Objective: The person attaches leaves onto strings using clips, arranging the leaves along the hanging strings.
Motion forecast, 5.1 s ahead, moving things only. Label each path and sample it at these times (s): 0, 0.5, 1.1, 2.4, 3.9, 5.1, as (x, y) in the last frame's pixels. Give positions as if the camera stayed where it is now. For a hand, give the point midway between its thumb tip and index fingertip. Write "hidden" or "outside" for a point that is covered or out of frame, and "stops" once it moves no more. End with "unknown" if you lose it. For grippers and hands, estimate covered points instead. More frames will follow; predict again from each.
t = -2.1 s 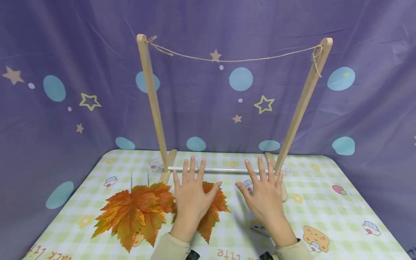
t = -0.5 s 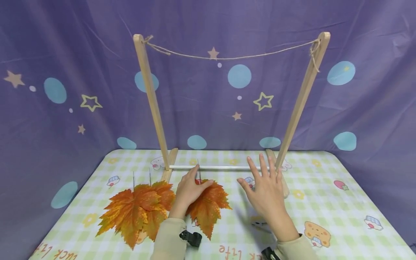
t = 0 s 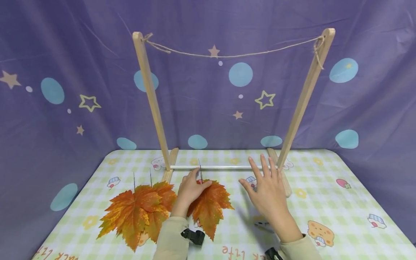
orange maple leaf: (207, 206) (206, 207) (205, 209) (201, 203) (202, 197) (199, 175)
left hand: (200, 174) (198, 180) (200, 180) (201, 170) (199, 165) (193, 154)
right hand: (240, 169) (239, 170) (242, 168) (260, 214) (262, 228) (263, 225)

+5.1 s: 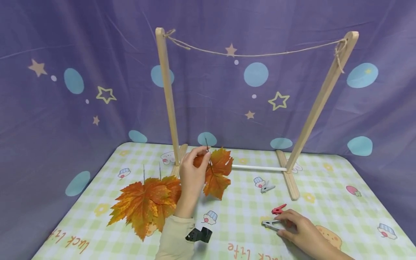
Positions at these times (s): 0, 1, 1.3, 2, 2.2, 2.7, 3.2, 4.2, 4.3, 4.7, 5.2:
orange maple leaf: (214, 171) (203, 157) (196, 145) (190, 131) (193, 131) (197, 127) (197, 127) (197, 126) (198, 125) (197, 122) (201, 123)
gray clothespin: (271, 225) (271, 226) (271, 225) (272, 226) (272, 226) (272, 218) (267, 192) (248, 141) (246, 137) (235, 121) (230, 106)
left hand: (205, 151) (198, 132) (188, 123) (188, 103) (191, 101) (194, 97) (193, 98) (192, 96) (192, 95) (191, 93) (196, 94)
right hand: (270, 226) (270, 227) (270, 227) (269, 226) (270, 227) (271, 218) (265, 191) (248, 139) (245, 135) (235, 116) (230, 100)

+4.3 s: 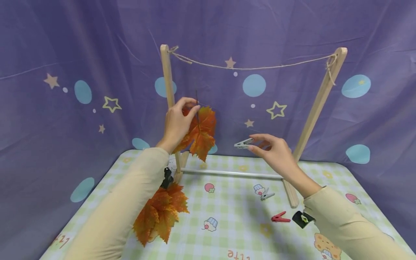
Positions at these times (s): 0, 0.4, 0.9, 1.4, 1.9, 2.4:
gray clothespin: (244, 144) (234, 129) (229, 115) (224, 99) (218, 79) (213, 63)
right hand: (244, 142) (234, 124) (229, 109) (224, 93) (218, 73) (212, 55)

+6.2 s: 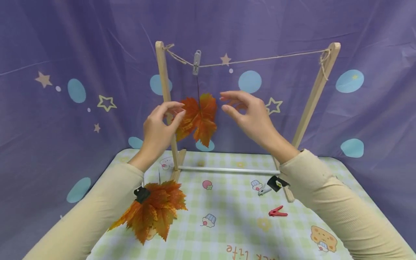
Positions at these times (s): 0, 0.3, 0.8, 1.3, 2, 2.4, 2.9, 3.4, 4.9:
left hand: (179, 109) (172, 124) (161, 144) (157, 158) (149, 171) (143, 176) (141, 177) stops
right hand: (216, 101) (234, 123) (253, 151) (263, 174) (270, 198) (272, 203) (275, 207) (275, 210) (274, 211)

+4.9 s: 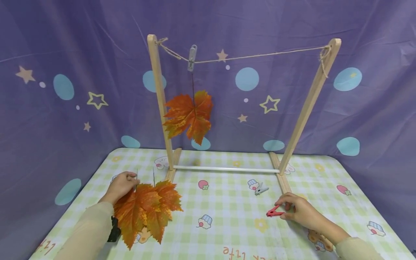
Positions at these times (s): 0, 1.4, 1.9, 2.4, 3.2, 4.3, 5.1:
orange maple leaf: (134, 211) (132, 203) (132, 202) (134, 199) (147, 195) (167, 196) (183, 190)
left hand: (132, 179) (132, 164) (133, 163) (137, 158) (149, 155) (173, 160) (186, 157)

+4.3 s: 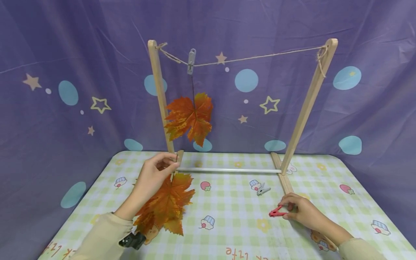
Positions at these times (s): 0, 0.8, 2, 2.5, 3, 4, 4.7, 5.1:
orange maple leaf: (169, 196) (184, 190) (207, 180) (214, 171) (220, 159) (222, 137) (223, 131) (224, 129)
red clothespin: (278, 212) (278, 212) (278, 212) (278, 211) (277, 211) (275, 211) (270, 200) (266, 185)
left hand: (174, 161) (187, 158) (208, 148) (214, 139) (219, 130) (222, 107) (223, 99) (222, 96)
right hand: (275, 211) (275, 212) (275, 211) (275, 212) (275, 212) (273, 213) (268, 196) (263, 182)

